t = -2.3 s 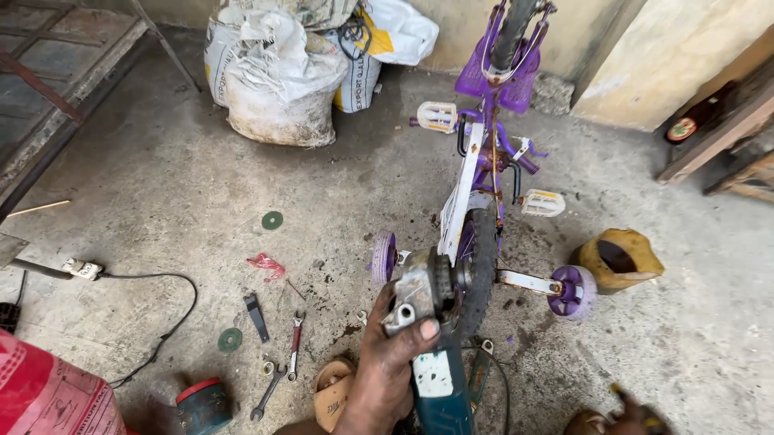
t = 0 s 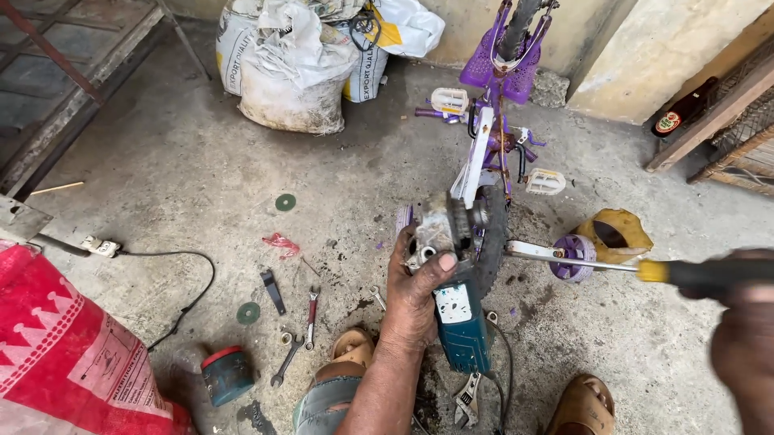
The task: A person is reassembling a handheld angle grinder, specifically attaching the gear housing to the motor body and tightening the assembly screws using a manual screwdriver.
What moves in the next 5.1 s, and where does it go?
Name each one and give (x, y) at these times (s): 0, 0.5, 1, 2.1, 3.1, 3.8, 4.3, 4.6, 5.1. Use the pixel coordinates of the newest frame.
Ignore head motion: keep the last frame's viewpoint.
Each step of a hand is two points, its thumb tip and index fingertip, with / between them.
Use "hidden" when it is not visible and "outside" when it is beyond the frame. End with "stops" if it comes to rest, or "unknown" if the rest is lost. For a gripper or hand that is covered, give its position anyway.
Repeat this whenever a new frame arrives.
teal angle grinder: (453, 288) (476, 303) (478, 309) (483, 313) (477, 308) stops
black and yellow Stanley screwdriver: (659, 272) (727, 213) (725, 212) (637, 196) (636, 197) (631, 188) (635, 182) (625, 187) (629, 188)
left hand: (449, 263)/(425, 224) (484, 298)/(469, 242) (490, 302)/(479, 248) (502, 315)/(484, 257) (494, 313)/(478, 252) (488, 310)/(474, 248) (487, 312)/(472, 249) (485, 310)/(472, 249) (490, 315)/(474, 252)
right hand: (713, 288)/(728, 250) outside/(759, 162) (765, 203)/(741, 155) (741, 146)/(686, 153) outside/(710, 6) (735, 31)/(691, 108) (699, 75)/outside (707, 85)/(747, 16) (686, 61)/(749, 11)

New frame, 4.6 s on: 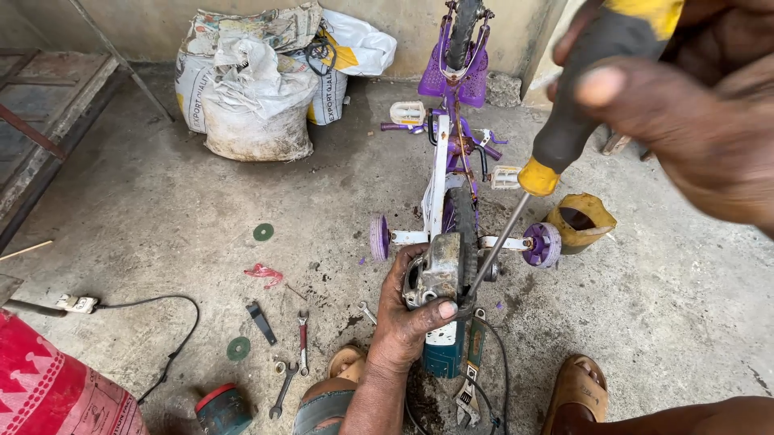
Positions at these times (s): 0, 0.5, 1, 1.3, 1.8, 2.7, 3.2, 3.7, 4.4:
teal angle grinder: (443, 304) (445, 305) (445, 304) (443, 302) (446, 302) (448, 301) (459, 295) (463, 300) (465, 301)
black and yellow Stanley screwdriver: (539, 176) (549, 177) (544, 182) (536, 191) (536, 202) (533, 213) (558, 250) (595, 268) (603, 283)
left hand: (450, 305)/(434, 251) (455, 309)/(437, 253) (457, 307)/(434, 252) (455, 307)/(434, 251) (459, 311)/(437, 253) (459, 318)/(442, 255) (474, 330)/(449, 261) (480, 334)/(449, 264) (480, 336)/(451, 265)
right hand: (580, 85)/(603, 26) (570, 65)/(610, 20) (545, 86)/(598, 24) (626, 70)/(563, 38) (610, 117)/(590, 60) (541, 125)/(558, 17) (611, 209)/(630, 90) (632, 293)/(671, 147) (673, 306)/(688, 194)

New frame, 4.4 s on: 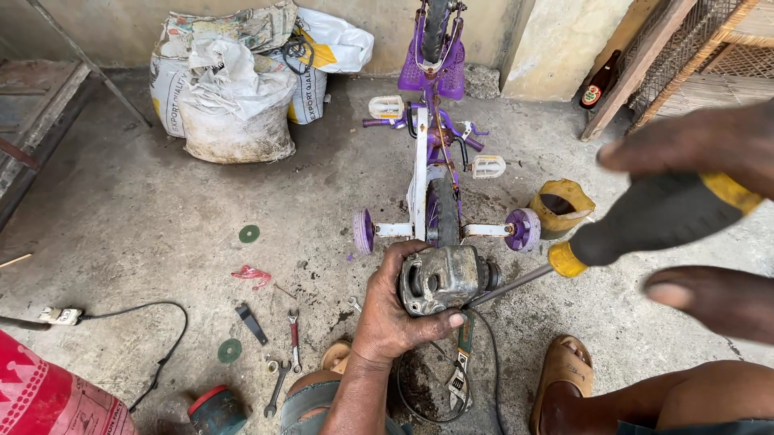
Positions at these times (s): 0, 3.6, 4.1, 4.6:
teal angle grinder: (444, 285) hidden hidden (377, 351)
black and yellow Stanley screwdriver: (568, 257) hidden hidden (499, 342)
right hand: (631, 275)/(641, 168) (484, 325)/(484, 327) (490, 332)/(485, 327) (492, 329)/(489, 327)

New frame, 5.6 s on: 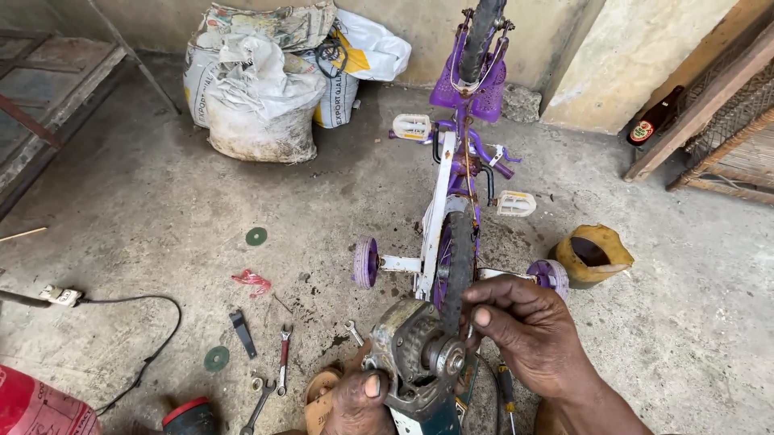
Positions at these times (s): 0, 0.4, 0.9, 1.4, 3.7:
teal angle grinder: (418, 377) (422, 378) (428, 377) (426, 376) (368, 338)
black and yellow Stanley screwdriver: (508, 396) (508, 396) (508, 396) (508, 396) (525, 381)
left hand: (376, 376)/(389, 331) (383, 381)/(410, 322) (391, 383)/(390, 336) (409, 395)/(434, 321) (340, 363)/(340, 305)
right hand: (476, 319)/(467, 301) (460, 337)/(458, 327) (465, 348)/(460, 336) (470, 345)/(468, 336) (512, 386)/(530, 376)

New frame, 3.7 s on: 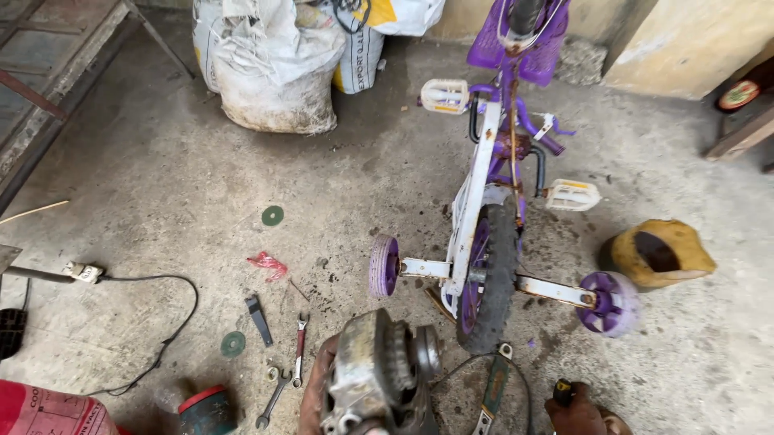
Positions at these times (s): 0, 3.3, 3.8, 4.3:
teal angle grinder: (381, 384) outside outside outside
black and yellow Stanley screwdriver: (564, 393) hidden hidden outside
left hand: (342, 425)/(348, 334) outside outside outside

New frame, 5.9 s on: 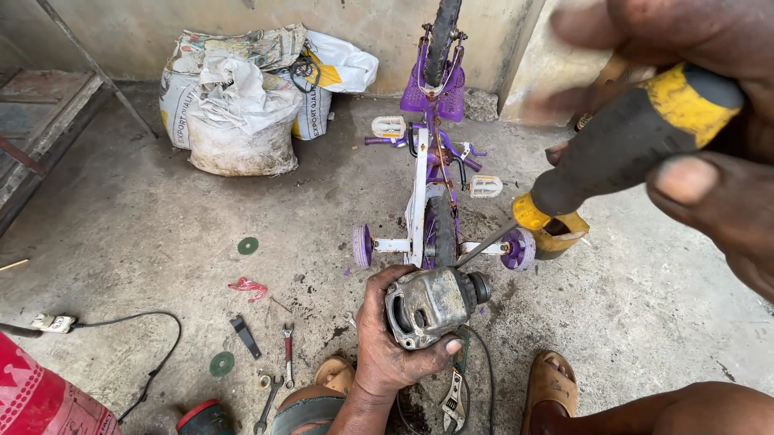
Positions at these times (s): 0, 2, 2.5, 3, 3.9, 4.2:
teal angle grinder: (431, 307) (440, 339) (341, 396) (318, 431) outside outside
left hand: (453, 342)/(408, 270) (492, 389)/(454, 312) outside/(399, 387) outside/(373, 426) outside/(395, 412) outside/(397, 415)

